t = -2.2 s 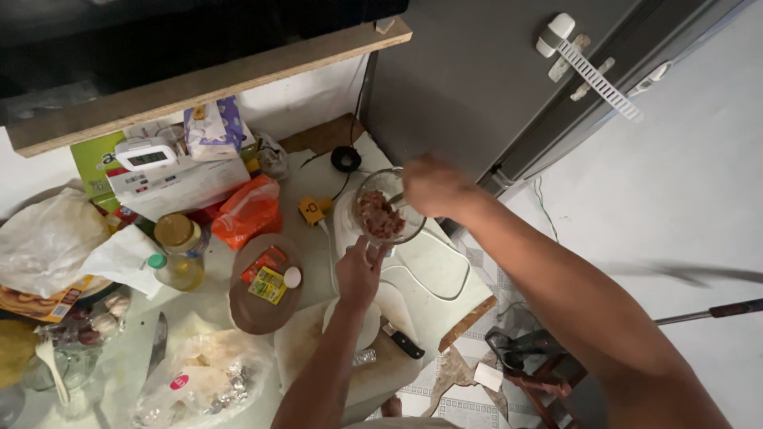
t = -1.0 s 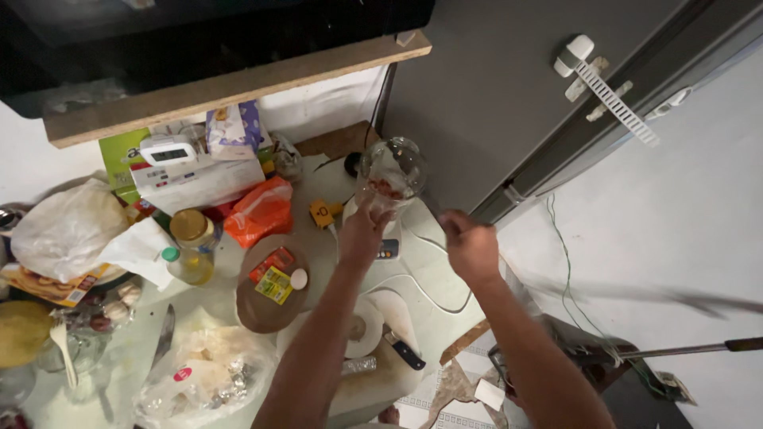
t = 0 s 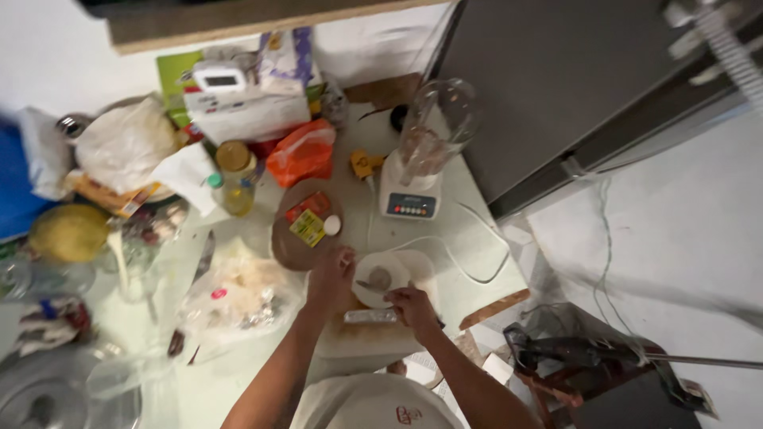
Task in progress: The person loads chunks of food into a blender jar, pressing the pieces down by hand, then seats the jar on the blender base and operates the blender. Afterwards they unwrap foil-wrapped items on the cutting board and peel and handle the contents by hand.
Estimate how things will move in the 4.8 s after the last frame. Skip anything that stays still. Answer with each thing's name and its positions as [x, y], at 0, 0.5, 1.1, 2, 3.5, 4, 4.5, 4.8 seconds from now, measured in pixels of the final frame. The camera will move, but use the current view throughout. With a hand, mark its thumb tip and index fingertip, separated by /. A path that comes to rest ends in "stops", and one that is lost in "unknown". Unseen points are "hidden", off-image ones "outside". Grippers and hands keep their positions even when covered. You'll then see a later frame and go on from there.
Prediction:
metal spoon: [379, 290] [356, 292] hidden hidden hidden [337, 261] stops
clear blender jar: [434, 129] [434, 129] [443, 119] [446, 103] [446, 98] [445, 138] stops
left hand: [354, 264]/[352, 255] [348, 295]/[344, 283] [431, 180]/[410, 154] [430, 152]/[418, 157] [447, 157]/[425, 145] [438, 192]/[418, 197] stops
right hand: [392, 296]/[387, 302] [369, 304]/[379, 302] [433, 225]/[439, 226] [424, 203]/[437, 202] [423, 203]/[439, 195] [432, 212]/[436, 210] [430, 215]/[435, 214] [430, 213]/[432, 208]

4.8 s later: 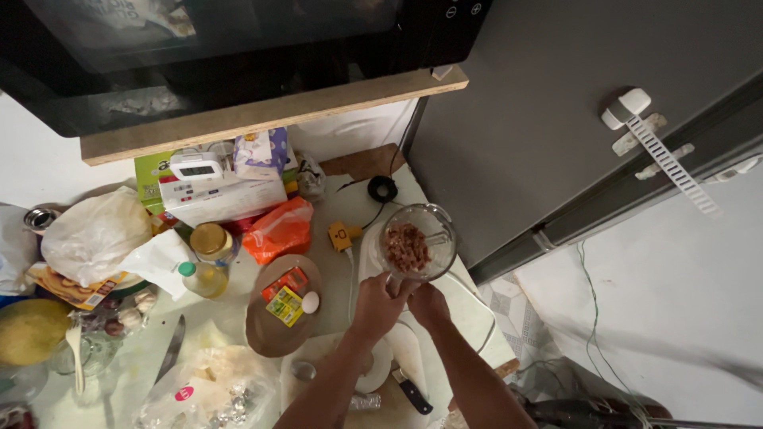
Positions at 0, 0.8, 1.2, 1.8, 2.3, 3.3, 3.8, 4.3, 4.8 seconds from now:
metal spoon: [309, 372] [310, 382] [383, 394] [414, 257] [415, 261] [418, 271] hidden hidden hidden
clear blender jar: [415, 244] [416, 247] [416, 248] [410, 248] [410, 254] [418, 262] [408, 259] stops
left hand: [416, 283]/[395, 295] [418, 288]/[398, 295] [418, 289]/[397, 299] [419, 289]/[396, 298] [420, 298]/[399, 307] [417, 304]/[402, 307] stops
right hand: [410, 295]/[412, 289] [333, 388]/[338, 382] [411, 398]/[413, 392] [438, 245]/[438, 241] [421, 275]/[415, 259] [481, 295]/[472, 280] [430, 271]/[438, 258] [438, 277]/[426, 262] [417, 274]/[414, 259]

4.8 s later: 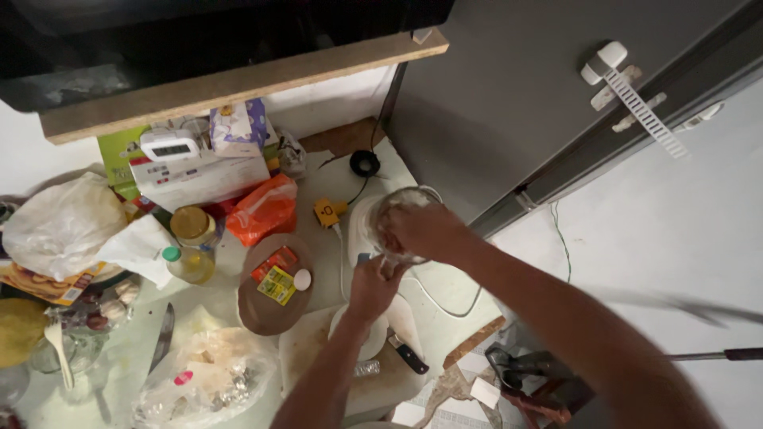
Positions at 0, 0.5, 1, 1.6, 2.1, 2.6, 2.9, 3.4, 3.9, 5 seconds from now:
metal spoon: hidden hidden hidden hidden hidden hidden [427, 242] hidden hidden [413, 178]
clear blender jar: [397, 220] [402, 221] [400, 228] [401, 229] [401, 231] [403, 233] [409, 232] [401, 228] [400, 220] [400, 195]
left hand: [407, 264]/[392, 267] [409, 264]/[391, 271] [406, 267]/[388, 275] [403, 270]/[389, 272] [405, 271]/[387, 280] [406, 271]/[391, 275] [406, 272]/[391, 276] [406, 268]/[388, 274] [408, 259]/[393, 268] [395, 209]/[391, 227]
right hand: [410, 238]/[406, 223] [394, 236]/[400, 222] [428, 223]/[432, 219] [421, 240]/[426, 236] [418, 217]/[430, 215] [434, 234]/[440, 233] [468, 245]/[468, 240] [435, 233]/[442, 222] [413, 240]/[417, 220] [423, 171]/[428, 171]

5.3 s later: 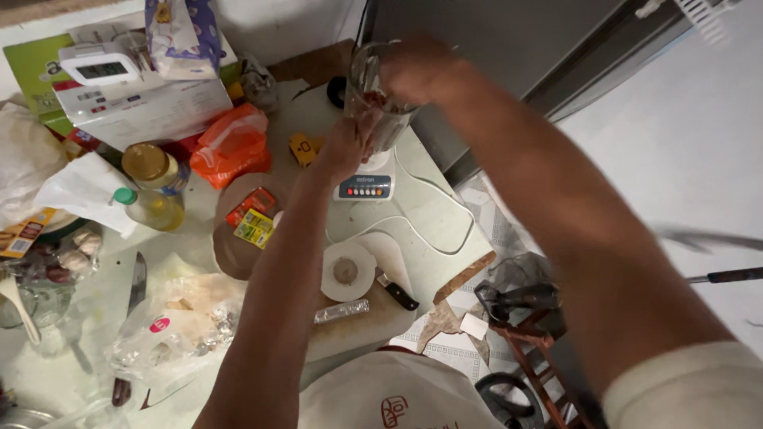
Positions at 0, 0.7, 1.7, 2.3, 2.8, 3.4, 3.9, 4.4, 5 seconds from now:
clear blender jar: [380, 101] [371, 86] [380, 125] [385, 141] [385, 144] [379, 145] [385, 144] [382, 136] [383, 129]
left hand: [376, 118]/[370, 138] [364, 107]/[357, 91] [372, 165]/[370, 175] [375, 185]/[363, 183] [382, 193]/[367, 181] [377, 192]/[363, 186] [377, 190]/[362, 178] [381, 184]/[370, 185] [379, 184]/[366, 184]
right hand: [404, 85]/[405, 84] [411, 73]/[411, 66] [397, 110]/[397, 106] [405, 118]/[410, 112] [401, 142]/[401, 143] [384, 131]/[387, 128] [400, 149]/[403, 145] [404, 129]/[405, 130] [380, 144]/[382, 140]

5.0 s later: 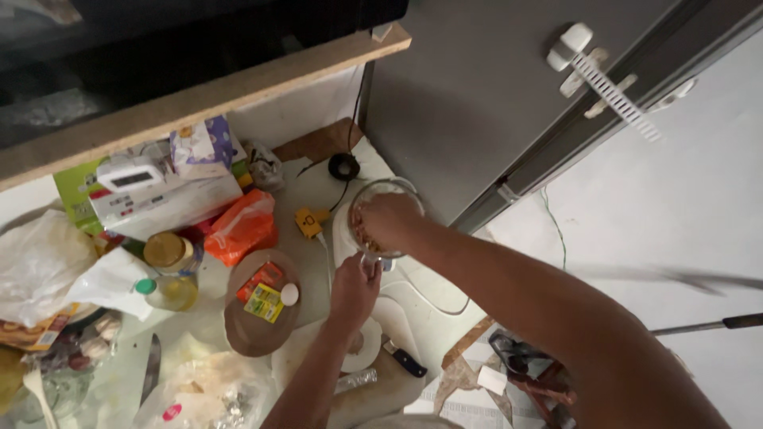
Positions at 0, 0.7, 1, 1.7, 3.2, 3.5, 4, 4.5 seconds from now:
clear blender jar: [381, 217] [378, 220] [377, 213] [383, 224] [382, 238] [379, 231] stops
right hand: [380, 231]/[381, 227] [399, 217]/[403, 214] [382, 233]/[387, 231] [419, 217]/[420, 216] [409, 233]/[406, 220] [406, 256]/[408, 248] [407, 227]/[402, 223] [385, 251]/[382, 247]

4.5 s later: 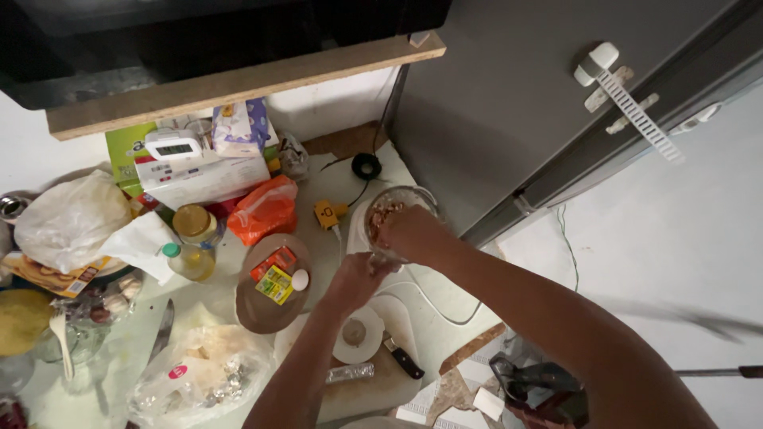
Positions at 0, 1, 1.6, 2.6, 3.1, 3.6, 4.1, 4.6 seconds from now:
clear blender jar: [396, 220] [392, 195] [394, 179] [395, 235] [394, 224] [391, 230] [394, 238] [395, 228]
left hand: [394, 265]/[387, 262] [402, 229]/[384, 235] [399, 215]/[393, 206] [396, 273]/[377, 278] [395, 266]/[378, 276] [397, 274]/[377, 281] [393, 279]/[371, 291] [393, 276]/[374, 283]
right hand: [398, 243]/[395, 239] [415, 178]/[418, 173] [402, 184]/[404, 179] [422, 227]/[426, 224] [404, 248]/[409, 239] [404, 248]/[405, 238] [417, 228]/[424, 226] [393, 256]/[402, 248]

